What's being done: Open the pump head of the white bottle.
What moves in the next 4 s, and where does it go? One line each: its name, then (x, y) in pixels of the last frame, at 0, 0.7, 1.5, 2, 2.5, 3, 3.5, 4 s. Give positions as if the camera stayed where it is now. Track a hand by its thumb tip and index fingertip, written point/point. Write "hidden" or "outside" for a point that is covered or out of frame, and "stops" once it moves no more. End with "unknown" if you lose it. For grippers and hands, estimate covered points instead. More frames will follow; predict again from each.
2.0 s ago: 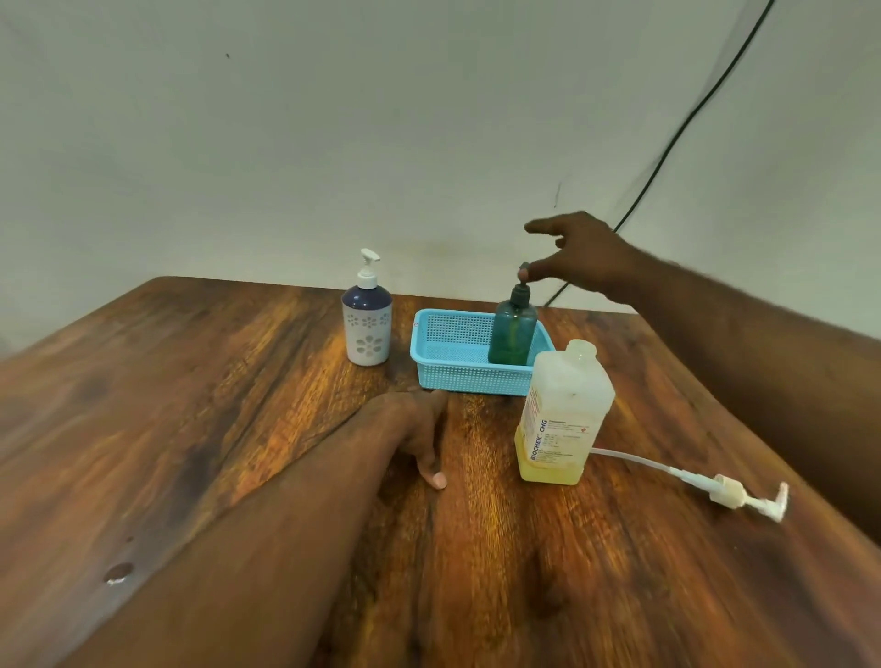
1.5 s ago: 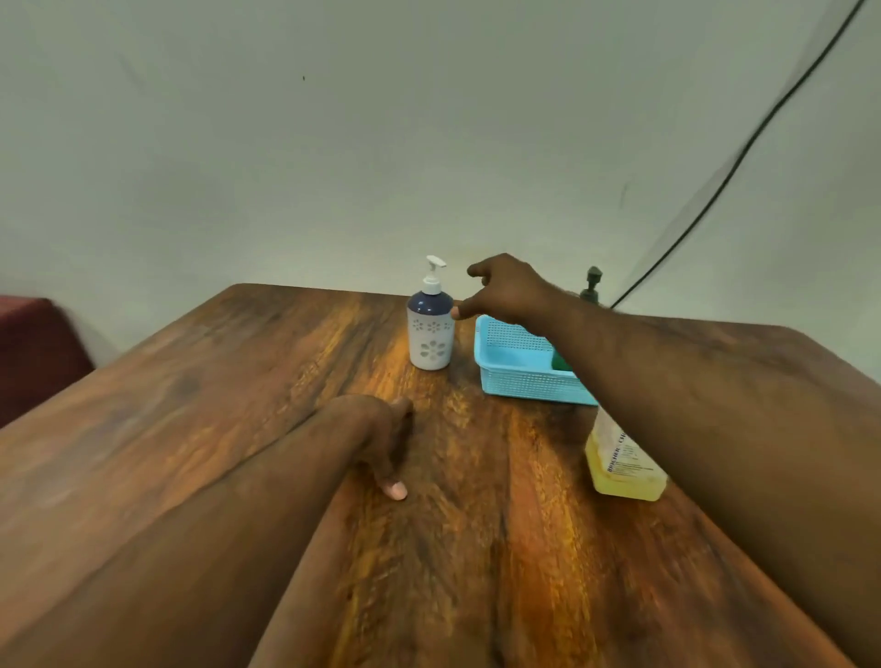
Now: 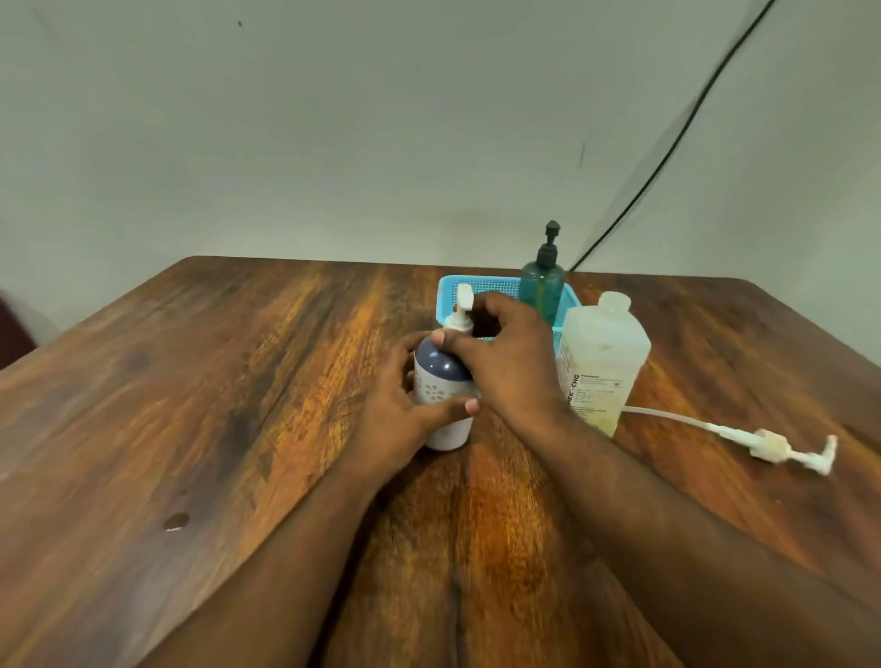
white pump head with short straight tube: (461, 314) (460, 321) (453, 322) (457, 307) (531, 215) (507, 413) (503, 447) (499, 440)
translucent bottle of yellow liquid: (600, 365) (600, 365) (600, 365) (600, 365) (600, 365) (600, 365) (600, 365) (624, 388)
left hand: (479, 411)/(441, 336) (470, 418)/(446, 345) (470, 418)/(447, 345) (468, 423)/(445, 349) (469, 421)/(447, 349) (468, 422)/(445, 350) (461, 418)/(448, 361) (462, 417)/(448, 360)
right hand: (437, 328)/(450, 307) (460, 340)/(484, 295) (472, 324)/(492, 285) (452, 330)/(460, 278) (526, 240)/(539, 191) (522, 428)/(500, 408) (524, 463)/(493, 430) (585, 391)/(636, 333)

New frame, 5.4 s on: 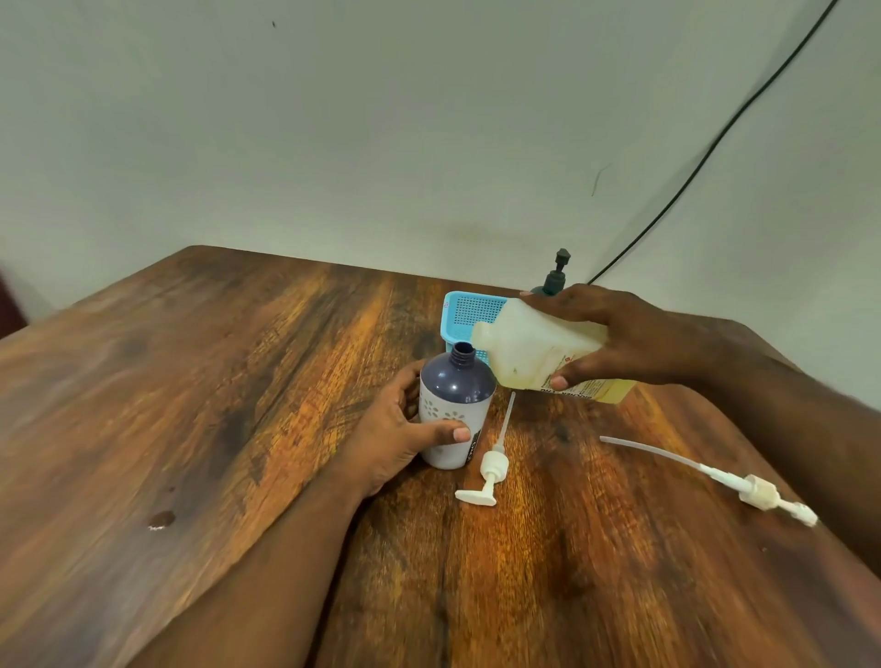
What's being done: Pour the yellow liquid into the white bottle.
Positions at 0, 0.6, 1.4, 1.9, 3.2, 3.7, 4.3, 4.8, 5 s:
left hand: (466, 441)/(447, 367) (476, 435)/(449, 362) (473, 417)/(449, 357) (473, 420)/(449, 356) stops
right hand: (551, 376)/(523, 291) (553, 367)/(520, 281) (557, 362)/(519, 276) stops

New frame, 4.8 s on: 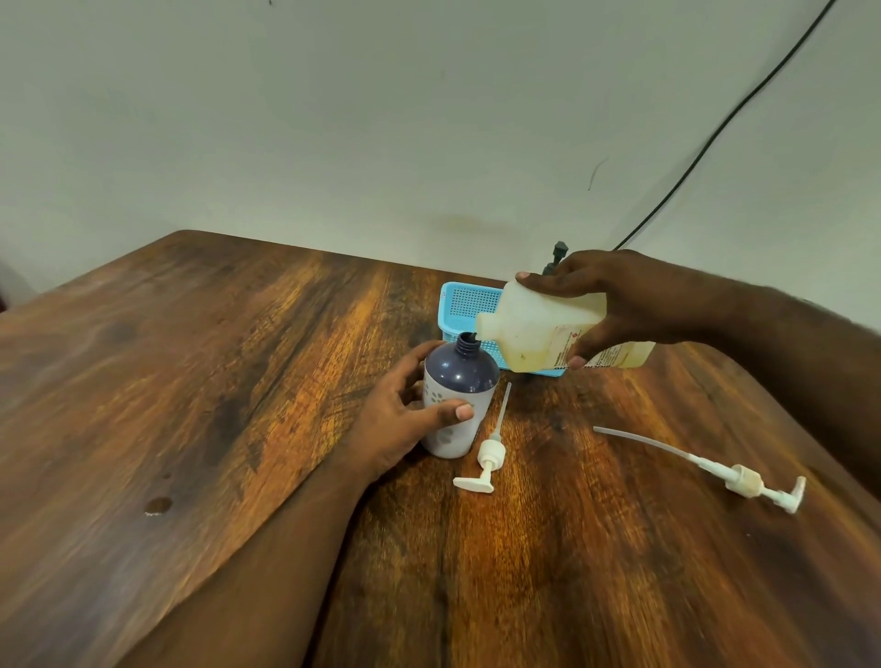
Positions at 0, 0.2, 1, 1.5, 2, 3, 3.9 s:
left hand: (471, 412)/(448, 343) (474, 413)/(449, 343) (426, 362)/(449, 346) (433, 364)/(449, 347) stops

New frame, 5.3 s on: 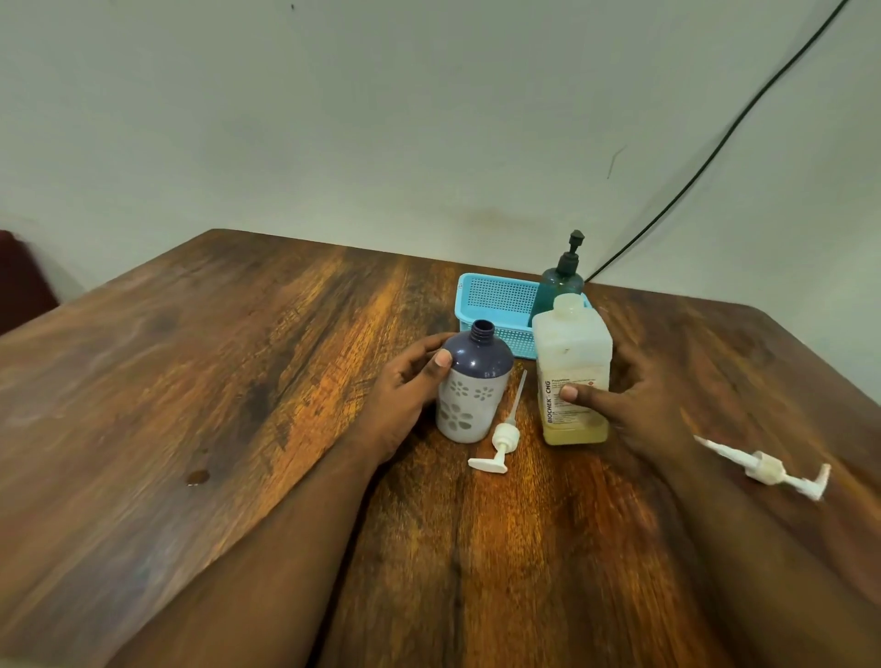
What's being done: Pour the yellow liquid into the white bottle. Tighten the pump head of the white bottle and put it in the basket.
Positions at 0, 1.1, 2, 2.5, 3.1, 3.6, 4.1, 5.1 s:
white pump head with short straight tube: (507, 434) (505, 438) (525, 391) (530, 280) (485, 314) stops
translucent bottle of yellow liquid: (573, 373) (590, 367) stops
left hand: (445, 356)/(458, 340) (471, 404)/(457, 342) stops
right hand: (560, 392)/(584, 327) (520, 471)/(489, 443) (543, 417)/(526, 382) (530, 282)/(526, 252) (474, 309)/(487, 291) (457, 327)/(486, 310) (463, 333)/(502, 307) (474, 331)/(483, 293)

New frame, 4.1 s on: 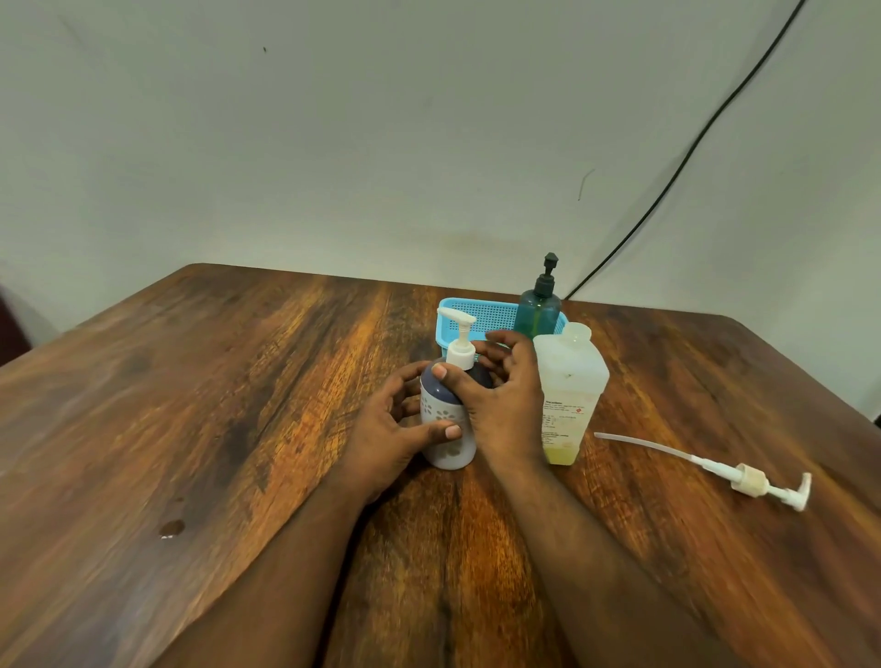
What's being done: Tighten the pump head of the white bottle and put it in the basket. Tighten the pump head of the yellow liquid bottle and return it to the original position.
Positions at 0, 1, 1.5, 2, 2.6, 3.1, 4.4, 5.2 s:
white and navy floral bottle: (447, 415) (452, 410) (448, 409) (443, 415) (462, 293) (475, 287) (535, 317) (535, 317)
white pump head with short straight tube: (461, 347) (461, 346) (457, 344) (455, 343) (476, 211) (482, 235) (509, 264) (509, 264)
translucent bottle of yellow liquid: (569, 395) (569, 395) (569, 395) (569, 395) (569, 395) (569, 395) (569, 395) (589, 401)
cream pump head with long curved tube: (735, 474) (735, 474) (735, 474) (735, 474) (735, 474) (735, 474) (776, 470) outside
left hand: (456, 435)/(434, 367) (459, 432)/(437, 362) (460, 432)/(443, 367) (470, 431)/(439, 361) (437, 416)/(418, 360) (428, 405)/(407, 372) (513, 451)/(479, 413) (598, 352)/(577, 318)
right hand: (441, 362)/(478, 334) (452, 360)/(459, 322) (448, 355)/(448, 328) (439, 353)/(455, 327) (456, 237)/(468, 216) (475, 260)/(483, 239) (726, 475)/(697, 441) (802, 324)/(760, 292)

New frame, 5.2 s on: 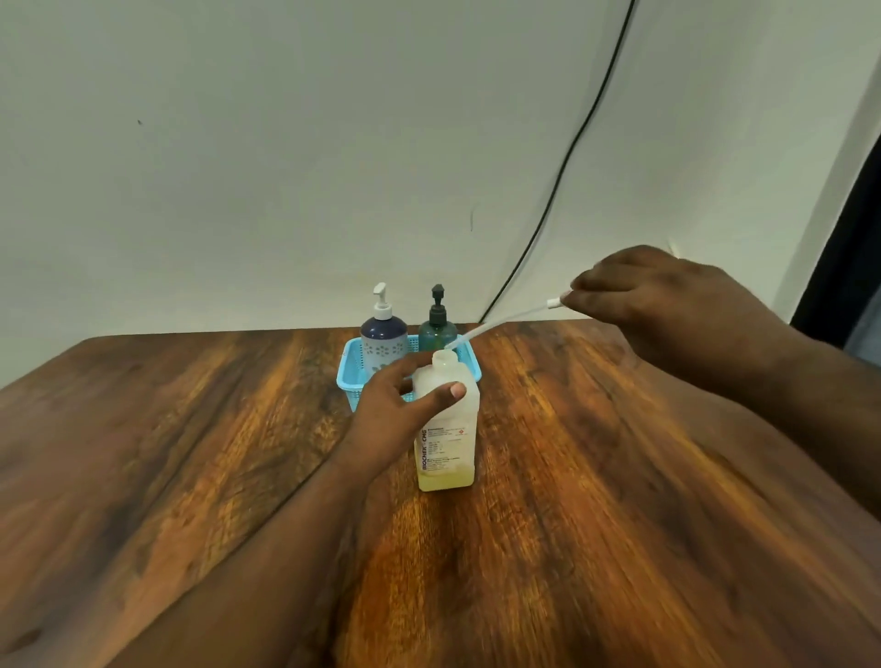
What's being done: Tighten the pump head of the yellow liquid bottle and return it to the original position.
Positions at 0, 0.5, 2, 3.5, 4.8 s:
cream pump head with long curved tube: (559, 302) (467, 291) (436, 362) (436, 347) (434, 353)
left hand: (459, 376)/(438, 347) (457, 374)/(435, 348) (460, 409)/(431, 371) (457, 422)/(437, 368) (458, 427)/(435, 369)
right hand: (595, 330)/(570, 305) (500, 300)/(465, 283) (418, 363)/(363, 360) (425, 363)/(449, 327) (434, 372)/(438, 330)

